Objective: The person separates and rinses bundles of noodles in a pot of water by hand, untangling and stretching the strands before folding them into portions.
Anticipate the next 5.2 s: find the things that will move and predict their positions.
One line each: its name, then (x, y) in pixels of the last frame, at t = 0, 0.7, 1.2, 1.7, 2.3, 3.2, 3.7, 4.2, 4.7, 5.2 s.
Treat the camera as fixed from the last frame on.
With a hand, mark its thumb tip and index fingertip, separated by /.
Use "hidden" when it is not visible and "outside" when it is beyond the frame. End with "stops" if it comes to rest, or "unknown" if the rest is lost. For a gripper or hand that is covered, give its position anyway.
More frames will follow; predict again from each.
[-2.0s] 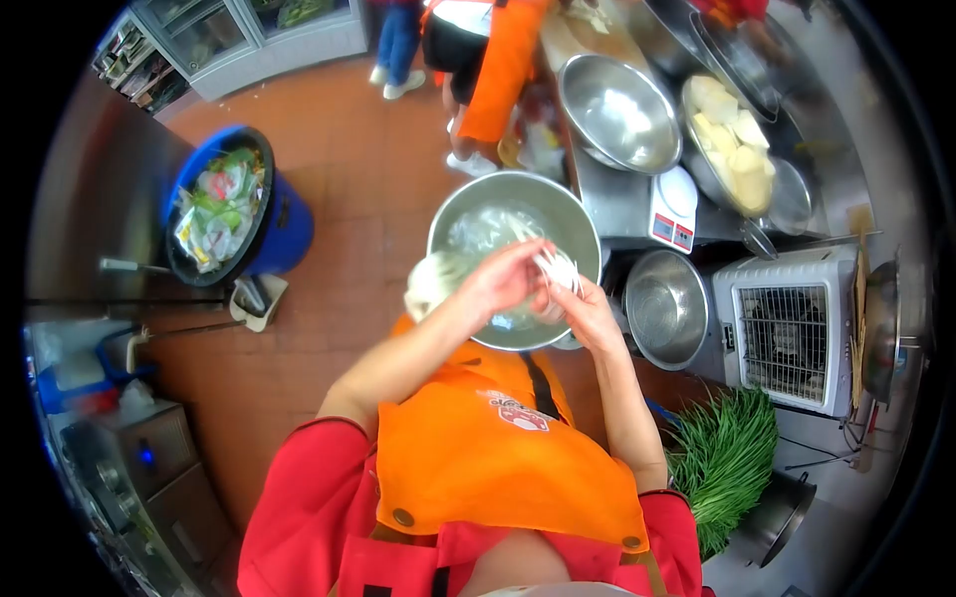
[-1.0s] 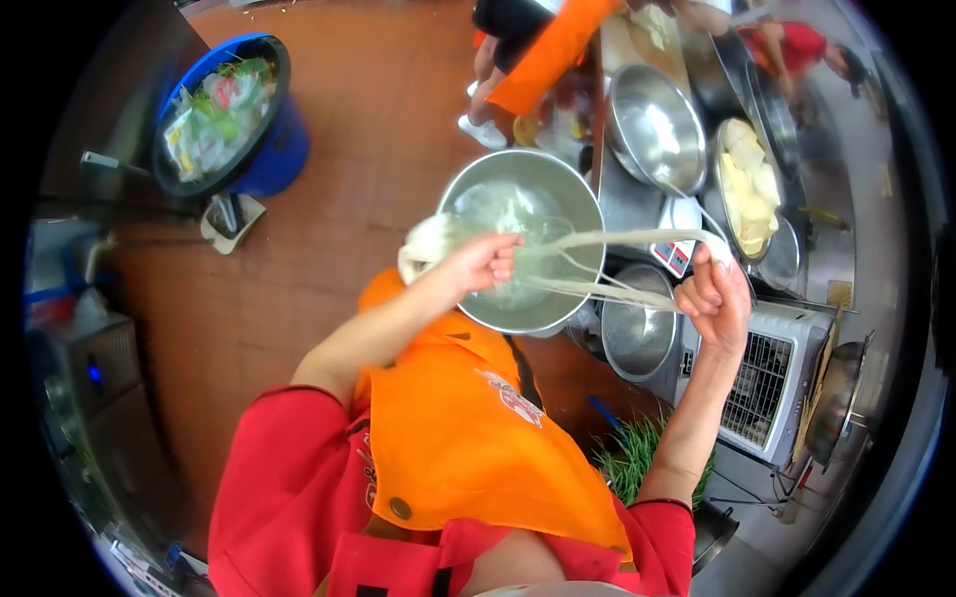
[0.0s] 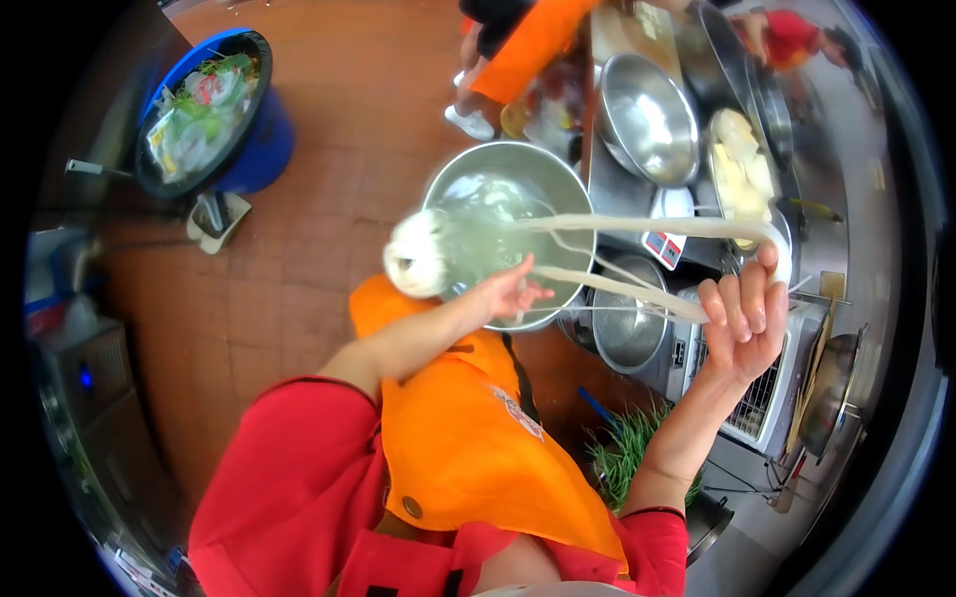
bundle of white noodles: (732, 233) (581, 244) (609, 276) (617, 283) (737, 299) (650, 302) (795, 263) (801, 290) (720, 262) (621, 267)
left hand: (532, 255)/(539, 282) (513, 284)/(520, 288) (580, 277)/(572, 274) (617, 291)/(624, 277) (696, 279)/(692, 290) (638, 267)/(651, 263) (656, 280)/(651, 275) (527, 260)/(556, 205) (641, 297)/(640, 294) (597, 254)/(608, 247)
right hand: (786, 285)/(766, 239) (596, 250)/(587, 241) (631, 296)/(654, 263) (623, 302)/(632, 278) (789, 291)/(773, 293) (681, 302)/(649, 296) (859, 315)/(873, 297) (838, 300)/(848, 292) (778, 283)/(765, 246) (627, 266)/(606, 268)

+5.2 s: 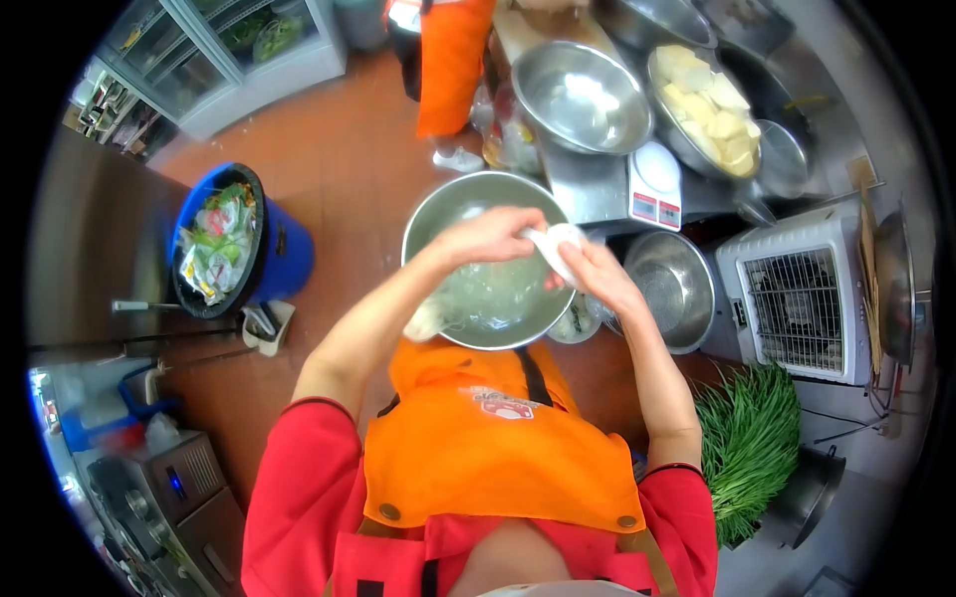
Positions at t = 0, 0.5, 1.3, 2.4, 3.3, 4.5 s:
bundle of white noodles: (559, 248) (586, 223) (566, 249) (553, 290) (550, 251) (587, 259)
left hand: (525, 245)/(539, 234) (559, 245)/(575, 224) (546, 272)/(547, 258) (549, 286)/(572, 251) (548, 250)/(558, 228) (528, 319)/(532, 297)
right hand: (561, 244)/(550, 255) (647, 193)/(579, 201) (561, 245)/(553, 239) (582, 285)/(555, 280) (539, 264)/(542, 241) (571, 257)/(574, 248)

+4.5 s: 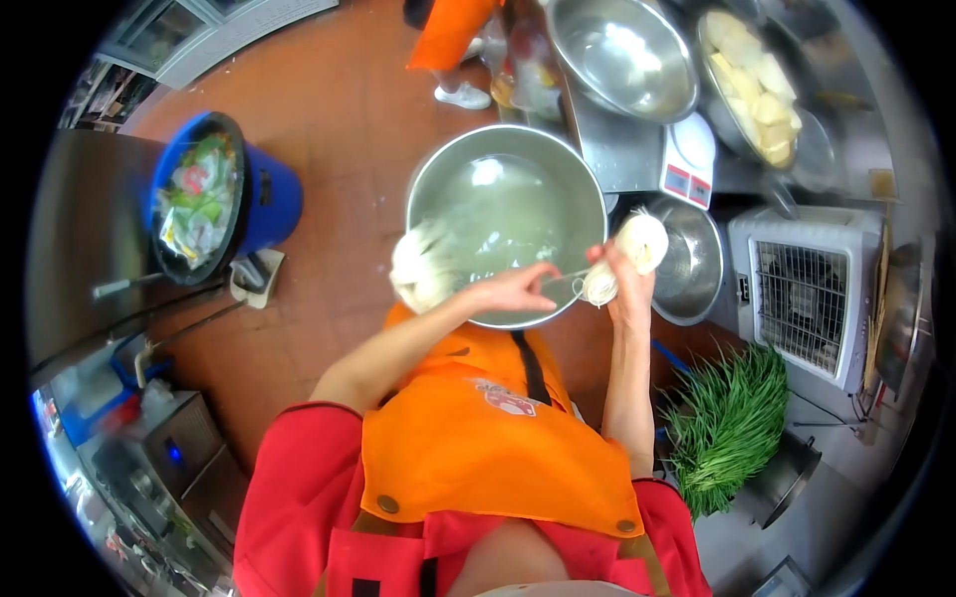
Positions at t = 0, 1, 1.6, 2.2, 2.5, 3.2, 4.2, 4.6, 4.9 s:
bundle of white noodles: (627, 254) (705, 172) (877, 156) (689, 159) (625, 254) (641, 280) (613, 228) (638, 221) (633, 239)
left hand: (551, 308)/(554, 279) (555, 289)/(540, 303) (522, 281)/(510, 282) (573, 243)/(567, 173) (572, 289)/(573, 289) (540, 211)/(532, 187) (562, 241)/(551, 234) (558, 227)/(554, 228) (561, 238)/(562, 240)
right hand: (610, 250)/(613, 238) (703, 161)/(692, 133) (903, 160)/(890, 103) (669, 169)/(655, 137) (612, 259)/(607, 240) (631, 291)/(626, 278) (599, 238)/(592, 223) (622, 228)/(618, 217) (611, 246)/(610, 226)

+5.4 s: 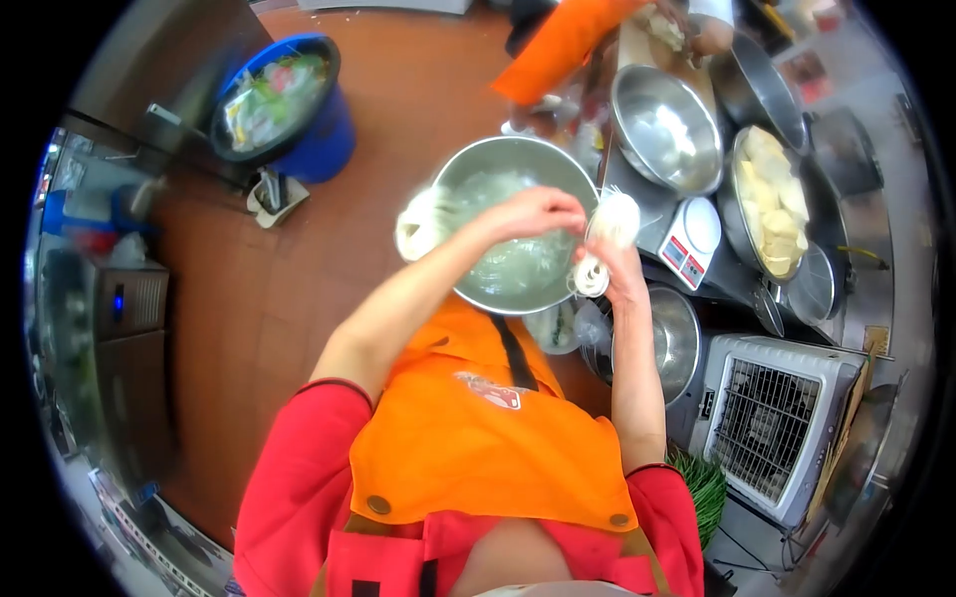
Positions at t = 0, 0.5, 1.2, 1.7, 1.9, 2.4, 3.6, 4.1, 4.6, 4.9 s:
bundle of white noodles: (606, 236) (639, 216) (569, 251) (580, 229) (580, 228) (596, 210) (566, 232) (598, 185) (578, 236) (588, 225)
left hand: (579, 224)/(579, 226) (597, 218)/(606, 227) (574, 206)/(575, 211) (576, 228)/(570, 230) (577, 200)/(580, 206) (587, 203)/(592, 210) (590, 207)/(580, 205) (588, 215)/(591, 211) (585, 215)/(585, 212) (585, 192)/(593, 193)
right hand: (590, 242)/(587, 220) (622, 228)/(614, 209) (583, 264)/(575, 242) (593, 240)/(595, 227) (584, 247)/(582, 220) (591, 215)/(587, 184) (590, 240)/(579, 219) (600, 207)/(611, 185) (592, 247)/(587, 209) (601, 248)/(602, 195)

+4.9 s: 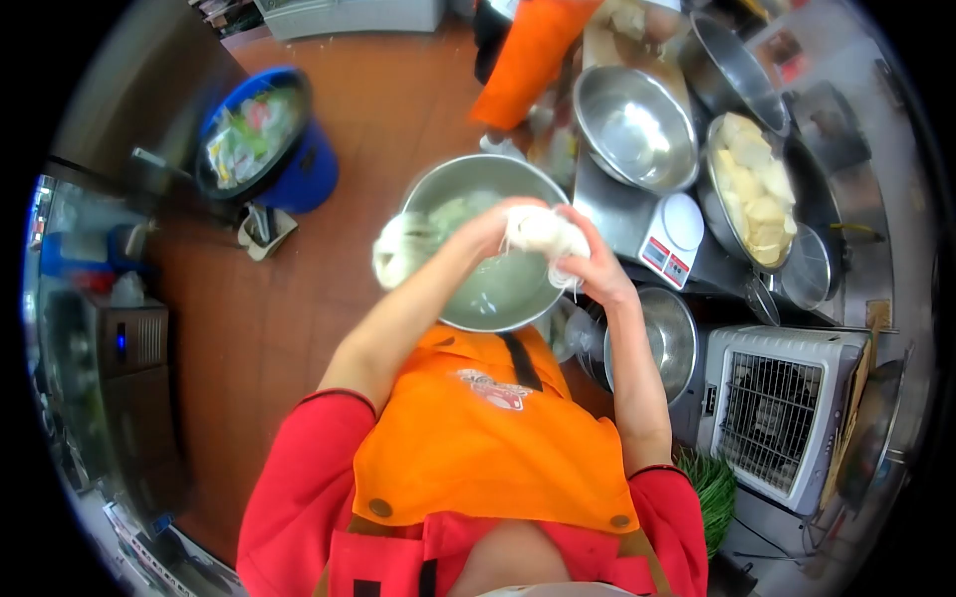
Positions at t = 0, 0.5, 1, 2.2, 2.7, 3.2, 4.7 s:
bundle of white noodles: (548, 240) (603, 244) (595, 269) (553, 225) (608, 184) (639, 151) (550, 200)
left hand: (543, 207)/(552, 207) (502, 283)/(500, 277) (502, 309)/(507, 306) (521, 224)/(529, 219) (505, 220)/(505, 226) (483, 238)/(484, 241) (544, 208)/(554, 209)
right hand: (561, 263)/(560, 208) (593, 262)/(593, 244) (587, 289)/(588, 270) (567, 256)/(547, 225) (622, 218)/(597, 192) (659, 194)/(629, 163) (571, 222)/(566, 192)

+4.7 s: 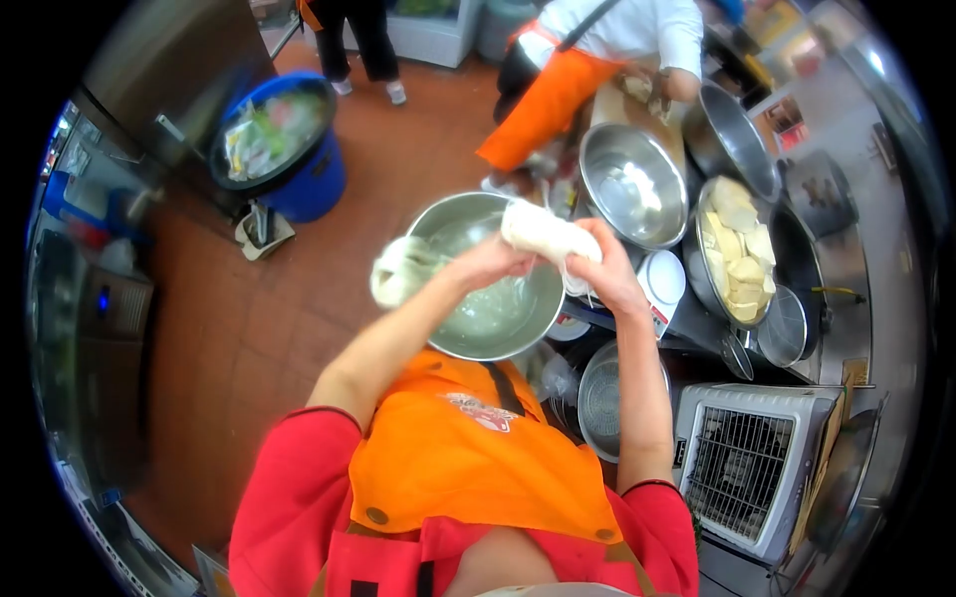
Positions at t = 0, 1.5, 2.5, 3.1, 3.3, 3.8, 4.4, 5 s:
bundle of white noodles: (551, 239) (552, 277) (560, 255) (521, 249) (503, 248) (524, 257) (669, 278) (674, 270)
left hand: (545, 245)/(553, 247) (560, 261)/(566, 266) (550, 301)/(548, 305) (512, 255)/(521, 252) (493, 252)/(503, 247) (525, 277)/(535, 270) (520, 311)/(523, 312) (519, 301)/(521, 302)
right hand: (568, 259)/(566, 233) (579, 286)/(575, 255) (574, 277)/(579, 257) (529, 265)/(542, 250) (509, 275)/(529, 251) (525, 283)/(544, 252) (669, 292)/(678, 277) (673, 285)/(689, 260)

